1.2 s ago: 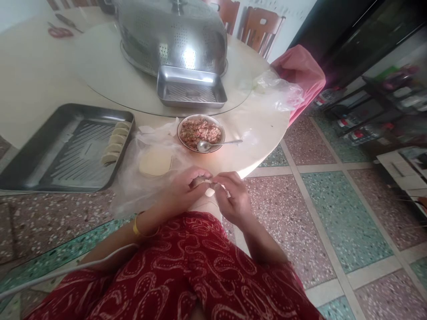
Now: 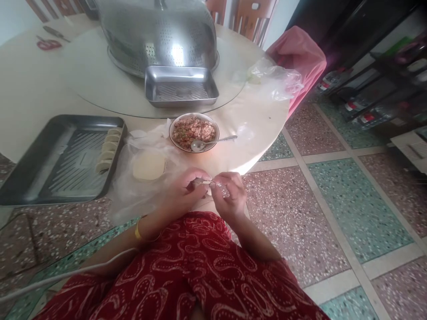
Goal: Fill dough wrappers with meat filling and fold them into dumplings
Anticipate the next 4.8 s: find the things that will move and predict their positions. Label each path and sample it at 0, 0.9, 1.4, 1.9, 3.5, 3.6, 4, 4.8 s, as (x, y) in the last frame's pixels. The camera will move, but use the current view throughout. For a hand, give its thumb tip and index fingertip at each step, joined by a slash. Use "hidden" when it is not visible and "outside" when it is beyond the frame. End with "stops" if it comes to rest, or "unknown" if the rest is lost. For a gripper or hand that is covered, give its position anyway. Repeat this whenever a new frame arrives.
folded dumpling: (205, 185) (217, 195) (223, 200) hidden (226, 201) stops
left hand: (206, 185)/(207, 182) (217, 194)/(219, 195) (224, 200)/(225, 203) (230, 204)/(226, 210) (228, 202)/(228, 203) (229, 201)/(229, 203) (226, 206)/(229, 205) (224, 202)/(223, 200)
right hand: (212, 184)/(209, 183) (234, 163)/(204, 163) (234, 164)/(204, 164) (238, 165)/(200, 171) (232, 169)/(206, 164) (231, 169)/(204, 164) (229, 171)/(202, 166) (237, 170)/(211, 163)

